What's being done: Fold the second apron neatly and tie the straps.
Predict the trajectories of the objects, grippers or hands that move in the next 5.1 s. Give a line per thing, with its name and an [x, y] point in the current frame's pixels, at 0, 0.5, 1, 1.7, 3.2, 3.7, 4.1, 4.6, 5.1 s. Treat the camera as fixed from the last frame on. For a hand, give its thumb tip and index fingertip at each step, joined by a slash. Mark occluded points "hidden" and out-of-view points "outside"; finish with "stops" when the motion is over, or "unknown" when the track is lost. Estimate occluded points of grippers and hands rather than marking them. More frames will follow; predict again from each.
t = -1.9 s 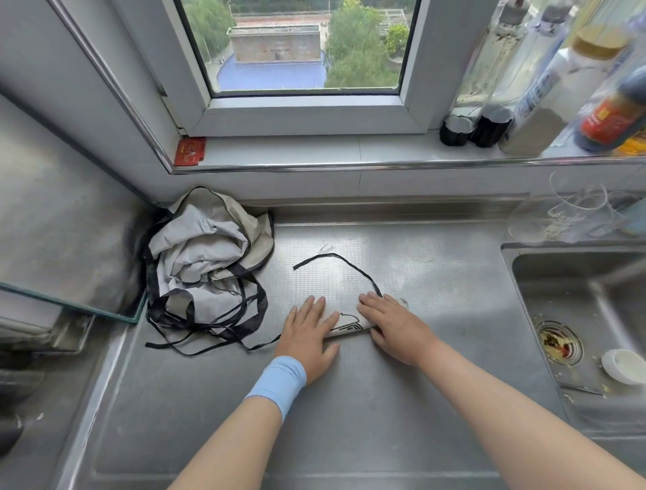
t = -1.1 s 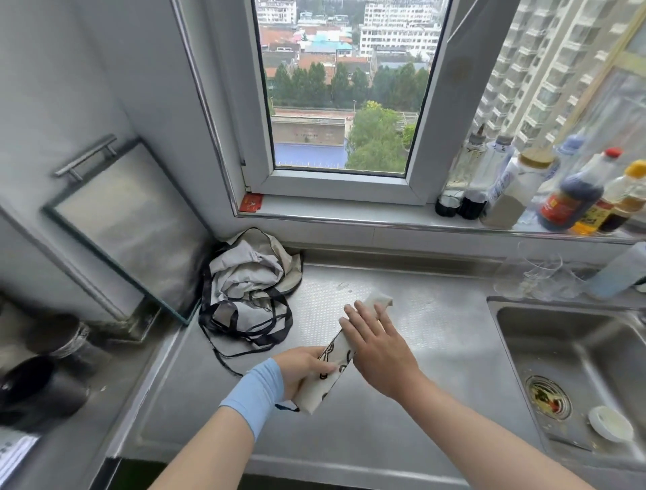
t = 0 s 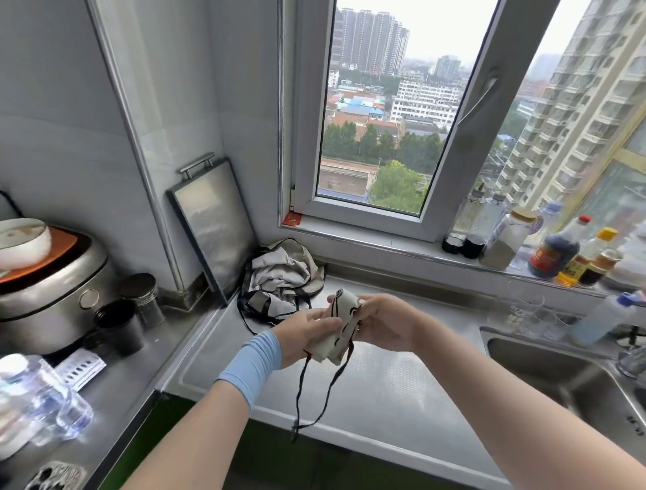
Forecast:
white patterned apron with thin black ties: [337, 326] [345, 316] [339, 333] [343, 333] [327, 336] [353, 338] [340, 361] [343, 384] [350, 398]
left hand: [346, 325]/[346, 327] [357, 342]/[343, 309] [343, 364]/[343, 318] [333, 313]/[345, 331] [315, 319]/[325, 335] [342, 338]/[348, 321] [334, 353]/[339, 354] [338, 365]/[338, 377] [345, 384]/[352, 379]
right hand: [350, 321]/[329, 313] [339, 293]/[340, 305] [352, 324]/[351, 335] [368, 288]/[364, 280] [345, 332]/[343, 339] [357, 318]/[344, 339] [341, 354]/[339, 342] [344, 367]/[344, 362] [357, 385]/[354, 382]

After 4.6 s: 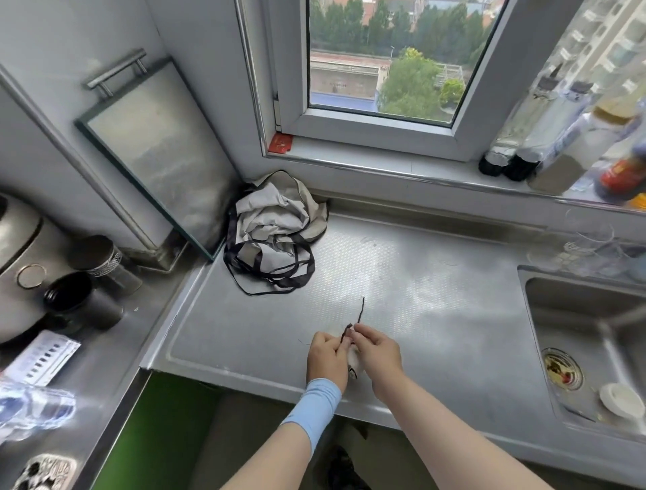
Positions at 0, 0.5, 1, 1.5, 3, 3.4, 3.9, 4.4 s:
white patterned apron with thin black ties: [352, 357] [361, 369] [359, 368] [356, 365] [347, 356] [350, 358] [345, 344] [344, 346]
left hand: [346, 335]/[346, 348] [355, 355]/[364, 348] [351, 337]/[352, 351] [355, 344]/[361, 344] [318, 351]/[330, 356] [329, 341]/[331, 354] [325, 339]/[309, 350] [321, 340]/[305, 349]
right hand: [352, 336]/[353, 328] [369, 352]/[366, 349] [360, 358]/[359, 357] [362, 332]/[362, 335] [359, 340]/[359, 351] [366, 339]/[355, 345] [354, 340]/[359, 341] [361, 343]/[353, 339]

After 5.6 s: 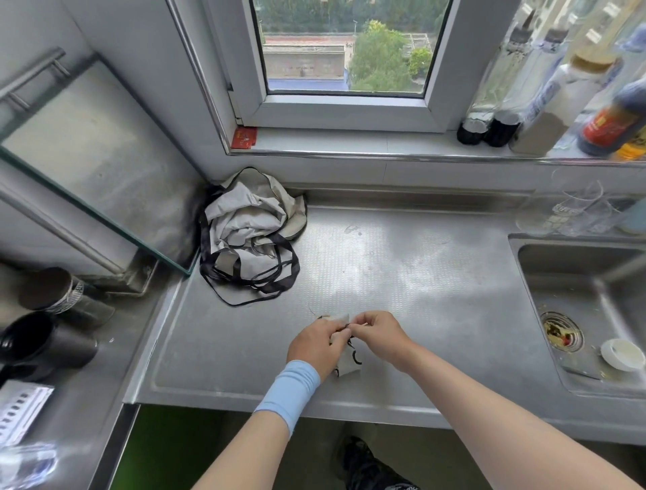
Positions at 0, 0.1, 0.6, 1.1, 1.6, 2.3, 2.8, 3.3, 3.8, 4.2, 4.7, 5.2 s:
white patterned apron with thin black ties: [346, 349] [345, 349] [340, 347] [341, 345] [342, 339] [345, 342] [349, 339] [348, 342] [352, 341] [351, 351] [359, 350] [360, 345]
left hand: [345, 328]/[349, 323] [345, 334]/[349, 333] [314, 328]/[318, 333] [322, 340]/[322, 349] [320, 335]/[313, 350] [346, 318]/[350, 323] [350, 325]/[339, 339] [356, 335]/[350, 337] [351, 332]/[351, 329] [346, 342]/[348, 352] [346, 335]/[355, 347] [342, 333]/[348, 343]
right hand: [348, 329]/[349, 334] [346, 331]/[347, 336] [341, 334]/[339, 331] [350, 330]/[349, 333] [360, 332]/[354, 331] [349, 322]/[351, 327] [365, 327]/[368, 338] [351, 310]/[345, 311] [357, 340]/[359, 345] [351, 350]/[350, 342] [356, 348]/[353, 345] [368, 335]/[377, 346]

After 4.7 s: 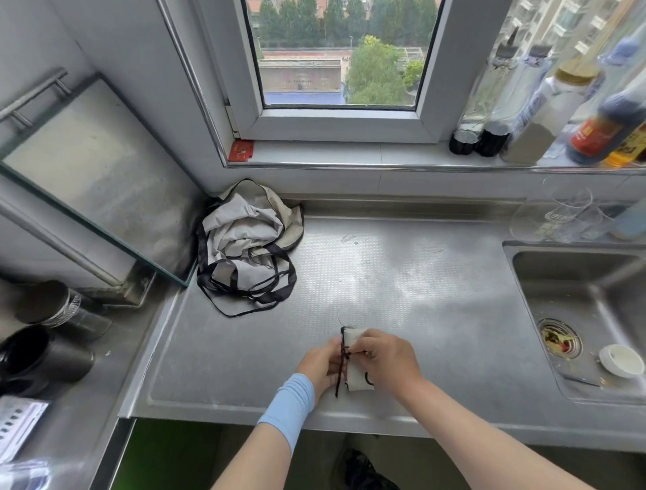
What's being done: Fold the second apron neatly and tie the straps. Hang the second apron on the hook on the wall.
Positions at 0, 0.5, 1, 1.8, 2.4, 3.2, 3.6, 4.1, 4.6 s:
white patterned apron with thin black ties: [355, 360] [356, 355] [350, 347] [355, 343] [337, 361] [231, 177] [144, 28] outside hidden
left hand: [342, 345]/[352, 357] [338, 342]/[345, 353] [330, 340]/[333, 348] [338, 332]/[339, 343] [335, 389]/[328, 344] [245, 183]/[235, 160] [139, 3]/outside outside unknown
right hand: [353, 358]/[350, 354] [364, 344]/[373, 355] [366, 341]/[376, 352] [372, 330]/[368, 303] [347, 364]/[353, 348] [228, 143]/[236, 151] outside outside unknown

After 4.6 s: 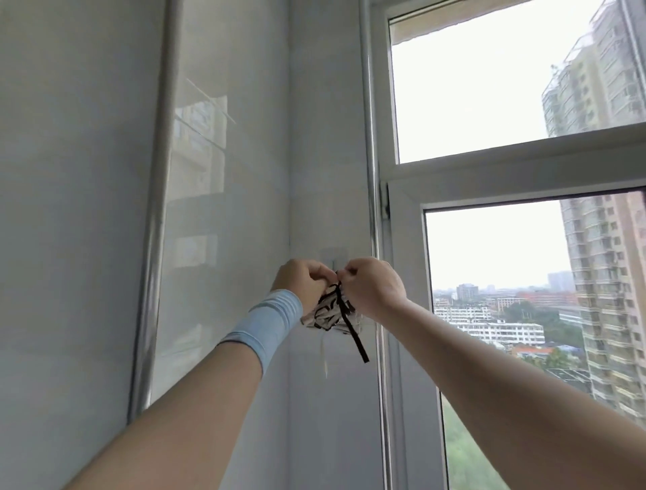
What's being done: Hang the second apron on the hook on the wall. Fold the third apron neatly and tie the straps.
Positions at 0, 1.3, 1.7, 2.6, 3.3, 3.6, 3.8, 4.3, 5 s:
white patterned apron with thin black ties: [329, 308] [326, 294] [323, 303] [325, 308] hidden hidden hidden hidden hidden
left hand: [323, 278]/[337, 279] [331, 310]/[325, 282] [301, 310]/[306, 299] [336, 330]/[335, 336] outside outside outside outside outside
right hand: [345, 270]/[345, 286] [337, 293]/[327, 285] [318, 290]/[329, 298] [360, 326]/[353, 330] outside outside outside outside outside

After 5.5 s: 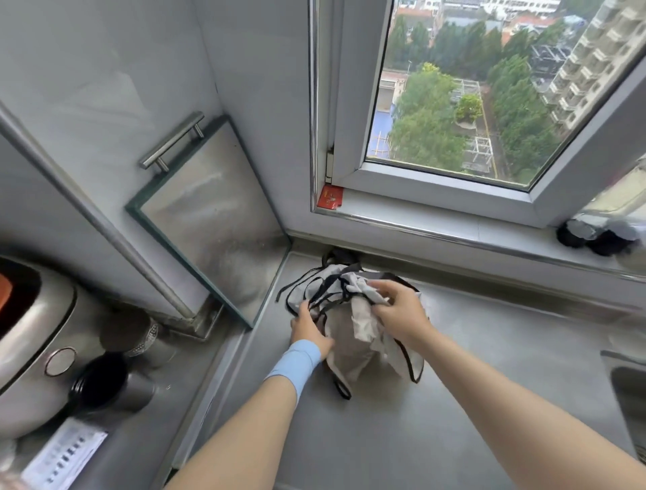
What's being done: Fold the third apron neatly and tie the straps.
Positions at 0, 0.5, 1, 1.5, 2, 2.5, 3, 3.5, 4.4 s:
beige apron with black trim and wide straps: [361, 325] [381, 339] [390, 362] [398, 402] [430, 385] [399, 407] [455, 445] outside hidden
left hand: [331, 338]/[309, 303] [300, 306]/[322, 301] [325, 345]/[335, 348] [419, 414]/[392, 408] [475, 384]/[458, 380] [485, 478]/[468, 441] [496, 333]/[542, 274] [565, 369]/[550, 342] unknown
right hand: [379, 309]/[366, 286] [434, 360]/[430, 359] [373, 395]/[358, 388] [420, 426]/[409, 372] [545, 384]/[551, 371] [529, 431]/[519, 428] [588, 372]/[554, 352] outside unknown

